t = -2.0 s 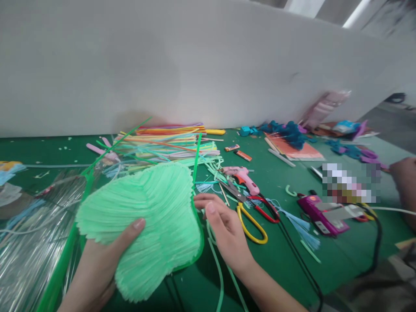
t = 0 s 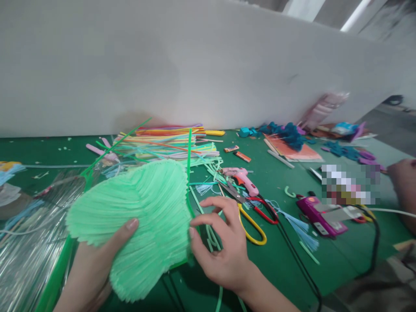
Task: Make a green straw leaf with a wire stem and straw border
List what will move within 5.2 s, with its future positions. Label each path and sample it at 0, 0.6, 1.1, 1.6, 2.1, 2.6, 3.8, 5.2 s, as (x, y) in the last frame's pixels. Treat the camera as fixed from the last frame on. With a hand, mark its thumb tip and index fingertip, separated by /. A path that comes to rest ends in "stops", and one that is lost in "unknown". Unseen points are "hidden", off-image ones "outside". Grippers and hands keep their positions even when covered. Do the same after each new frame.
light green straw leaf: (140, 221) (140, 222) (137, 218) (128, 212) (127, 211) stops
dark green border straw: (188, 184) (188, 185) (182, 182) (173, 178) (171, 176) stops
left hand: (142, 215)/(124, 199) (144, 218)/(121, 198) (140, 213)/(119, 195) (134, 211)/(115, 194) (128, 210)/(110, 194) (129, 211)/(112, 195) (134, 214)/(115, 196) (130, 209)/(110, 192)
right hand: (197, 228)/(194, 223) (197, 217)/(192, 214) (217, 218)/(216, 232) (183, 230)/(189, 238) (172, 247)/(176, 248) (175, 247)/(177, 248) (173, 247)/(178, 246) (163, 259)/(166, 252)

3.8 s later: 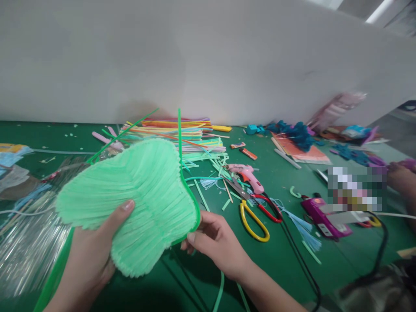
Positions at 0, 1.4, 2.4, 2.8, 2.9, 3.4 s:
light green straw leaf: (135, 199) (133, 198) (145, 206) (156, 215) stops
dark green border straw: (181, 167) (179, 165) (191, 174) (205, 182) (205, 180) (205, 179)
left hand: (142, 202)/(123, 183) (138, 197)/(118, 179) (142, 201)/(128, 184) (151, 207)/(135, 189) (153, 209)/(136, 191) (155, 210)/(136, 190)
right hand: (182, 236)/(185, 237) (171, 248)/(172, 241) (196, 213)/(196, 224) (200, 205)/(197, 210) (200, 206)/(198, 213) (201, 205)/(200, 206)

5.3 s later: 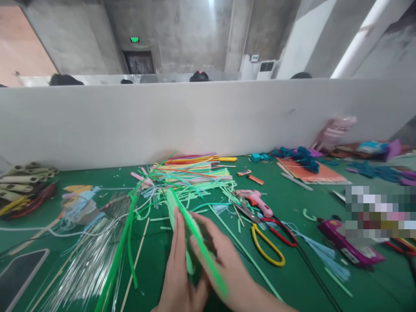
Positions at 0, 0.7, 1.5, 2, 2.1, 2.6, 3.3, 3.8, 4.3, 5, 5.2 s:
light green straw leaf: (180, 227) (204, 241) (202, 238) (190, 238) (190, 236) (190, 237) (191, 238) (192, 236) stops
dark green border straw: (194, 232) (191, 196) (186, 194) (173, 196) (173, 196) (177, 195) (178, 195) stops
pink hot glue gun: (255, 198) (255, 198) (254, 198) (264, 185) (264, 174) (217, 178) (207, 183) (209, 179) (213, 176) (221, 173) (223, 173)
left hand: (195, 240)/(183, 223) (201, 209)/(200, 214) (193, 206)/(189, 211) (179, 200)/(175, 208) (180, 200)/(175, 208) (183, 199)/(180, 208) (184, 197)/(182, 206) (184, 198)/(181, 206) (185, 198)/(182, 205) (185, 197)/(182, 205) (186, 197)/(183, 201)
right hand: (188, 242)/(183, 215) (220, 219)/(208, 215) (256, 208)/(270, 212) (260, 195)/(272, 188) (259, 188)/(270, 177) (227, 191)/(225, 172) (222, 192)/(217, 176) (225, 189)/(221, 173) (230, 185)/(225, 169) (236, 182)/(233, 166) (238, 182)/(236, 166)

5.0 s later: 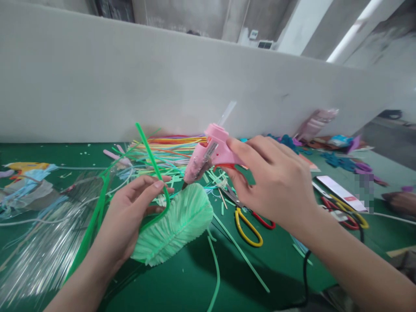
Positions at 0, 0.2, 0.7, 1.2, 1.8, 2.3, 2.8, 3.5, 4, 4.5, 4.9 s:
light green straw leaf: (176, 224) (177, 224) (180, 224) (181, 223) (181, 224) (181, 224) (183, 224) stops
pink hot glue gun: (212, 152) (215, 152) (222, 149) (217, 153) (219, 153) (227, 152) (234, 158) (234, 158) (240, 161) (243, 163) (250, 167)
right hand: (230, 164)/(228, 144) (232, 164)/(231, 144) (239, 163)/(240, 143) (232, 166)/(232, 147) (236, 165)/(234, 146) (242, 166)/(241, 147) (245, 171)/(245, 155) (243, 173)/(244, 156) (248, 176)/(248, 159) (245, 178)/(248, 162) (248, 177)/(254, 177)

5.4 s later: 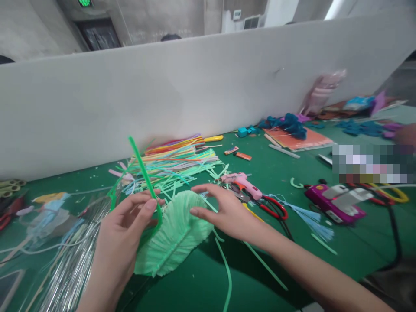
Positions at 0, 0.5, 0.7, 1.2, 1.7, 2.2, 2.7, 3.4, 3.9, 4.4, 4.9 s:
light green straw leaf: (174, 232) (173, 230) (175, 229) (175, 227) (174, 228) (177, 228) (178, 226) stops
dark green border straw: (151, 188) (177, 200) (180, 200) (177, 197) (179, 198) (185, 193) (185, 194) (187, 193) (190, 192) stops
left hand: (157, 198)/(155, 200) (168, 235)/(160, 220) (166, 235)/(159, 222) (165, 233)/(160, 222) (161, 232)/(156, 221) (157, 235)/(161, 215) (162, 230)/(161, 206) (164, 228)/(166, 206) (164, 227)/(169, 207) (162, 229)/(168, 209) (166, 230)/(166, 205)
right hand: (194, 205)/(196, 193) (192, 214)/(195, 215) (197, 219)/(198, 210) (174, 177)/(183, 187) (183, 176)/(196, 185) (192, 180)/(197, 186) (191, 180)/(198, 188) (197, 182)/(199, 184) (204, 182)/(208, 181) (205, 190)/(209, 190) (205, 191)/(208, 191)

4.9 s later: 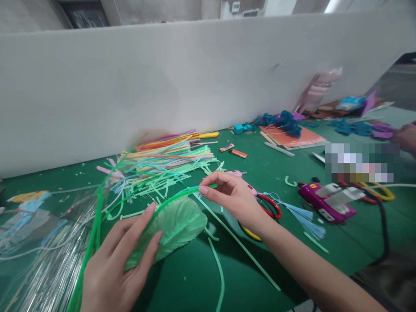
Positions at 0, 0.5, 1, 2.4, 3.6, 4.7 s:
light green straw leaf: (169, 228) (169, 225) (169, 228) (175, 223) (180, 222) (180, 223)
pink hot glue gun: (250, 188) (250, 188) (250, 188) (250, 188) (237, 180) (224, 180)
left hand: (154, 234)/(154, 206) (161, 232)/(170, 194) (157, 227)/(161, 192) (174, 218)/(176, 179) (174, 214)/(180, 192) (172, 212)/(180, 189)
right hand: (197, 191)/(201, 191) (198, 190)/(201, 191) (199, 189)/(203, 190) (202, 187)/(205, 190) (230, 184)/(236, 180) (225, 191)/(234, 190)

